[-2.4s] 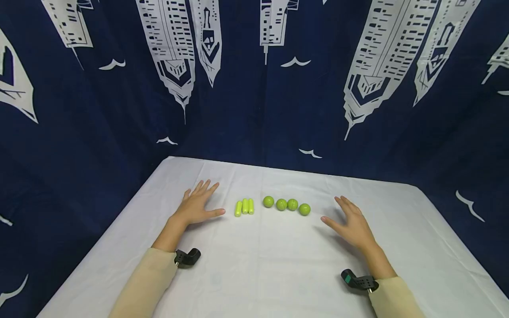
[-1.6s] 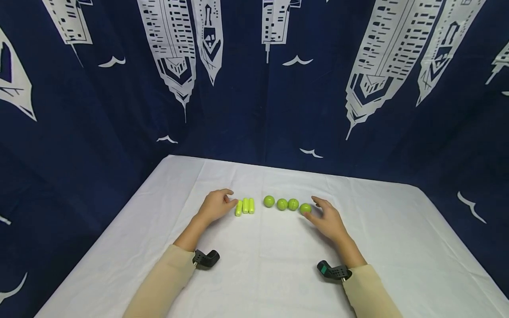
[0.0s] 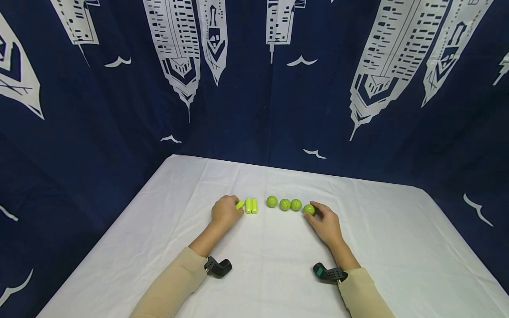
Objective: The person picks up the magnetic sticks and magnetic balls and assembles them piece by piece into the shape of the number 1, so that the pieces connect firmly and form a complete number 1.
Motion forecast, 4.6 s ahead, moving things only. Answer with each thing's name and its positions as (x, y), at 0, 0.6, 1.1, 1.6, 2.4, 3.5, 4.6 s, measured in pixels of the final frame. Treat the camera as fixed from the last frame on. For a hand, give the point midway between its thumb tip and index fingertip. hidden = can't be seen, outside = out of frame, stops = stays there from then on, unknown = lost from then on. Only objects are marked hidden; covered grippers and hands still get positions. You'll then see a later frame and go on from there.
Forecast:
lime green magnetic stick: (240, 204) (239, 204) (247, 202) (262, 210) (283, 218) (295, 226) (301, 225)
left hand: (246, 206) (245, 206) (253, 204) (267, 213) (289, 220) (301, 227) (307, 226)
right hand: (313, 208) (316, 208) (318, 208) (319, 207) (319, 207) (321, 200) (309, 199)

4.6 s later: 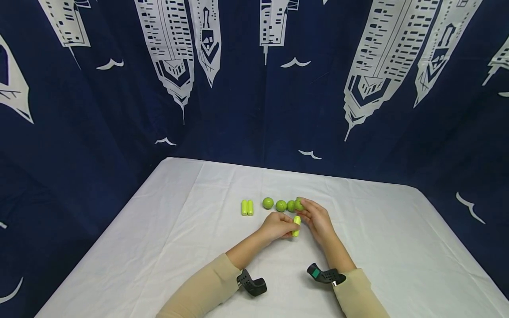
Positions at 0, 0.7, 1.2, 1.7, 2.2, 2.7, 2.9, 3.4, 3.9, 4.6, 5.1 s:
right hand: (305, 199) (302, 202) (302, 203) (302, 204) (301, 205) (304, 209) (304, 213) (301, 220) stops

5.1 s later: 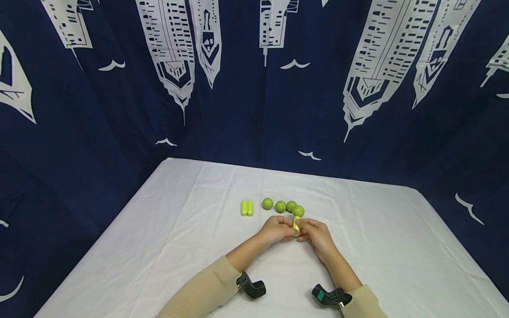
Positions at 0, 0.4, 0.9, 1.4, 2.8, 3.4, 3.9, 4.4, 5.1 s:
lime green magnetic stick: (296, 227) (299, 225) (305, 218) (307, 214) stops
green magnetic ball: (298, 211) (301, 210) (307, 204) (309, 200) stops
green magnetic ball: (291, 206) (291, 206) (291, 206) (291, 206) (292, 205) (292, 206) (292, 205) (295, 206) (297, 214)
left hand: (302, 230) (303, 231) (302, 229) (301, 218) (298, 204) (299, 205) (300, 205) (301, 206) (304, 215)
right hand: (300, 222) (303, 220) (310, 213) (312, 209) stops

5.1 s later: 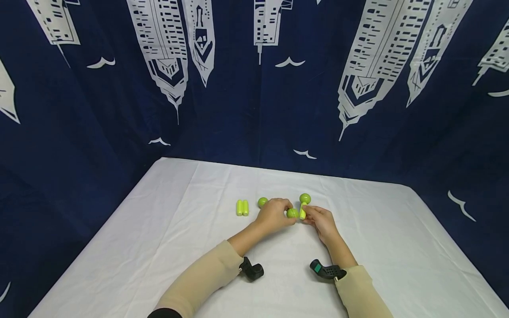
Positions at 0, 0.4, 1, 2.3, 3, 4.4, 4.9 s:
green magnetic ball: (293, 214) (294, 220) stops
left hand: (300, 214) (301, 222) stops
right hand: (308, 208) (308, 207) (309, 208) (308, 208) (307, 209) (308, 213) (307, 219)

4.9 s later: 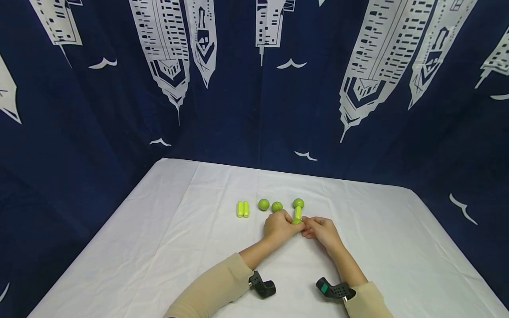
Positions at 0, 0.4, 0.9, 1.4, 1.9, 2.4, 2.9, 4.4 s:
left hand: (304, 225) (303, 224) (302, 224) (302, 226) (301, 226) (282, 222) (270, 216) (244, 204)

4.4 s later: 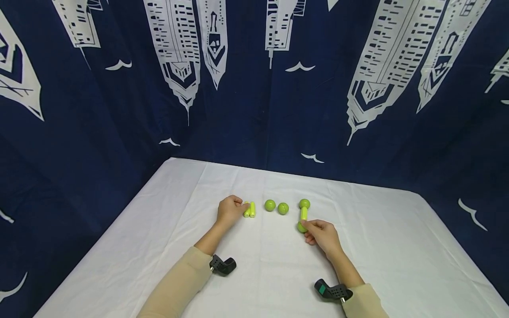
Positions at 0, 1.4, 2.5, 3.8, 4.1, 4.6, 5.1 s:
lime green magnetic stick: (247, 210) (243, 207) (249, 202) (283, 231) (290, 236) (298, 239) (303, 240)
left hand: (251, 204) (248, 210) (254, 205) (290, 230) (297, 235) (305, 239) (310, 240)

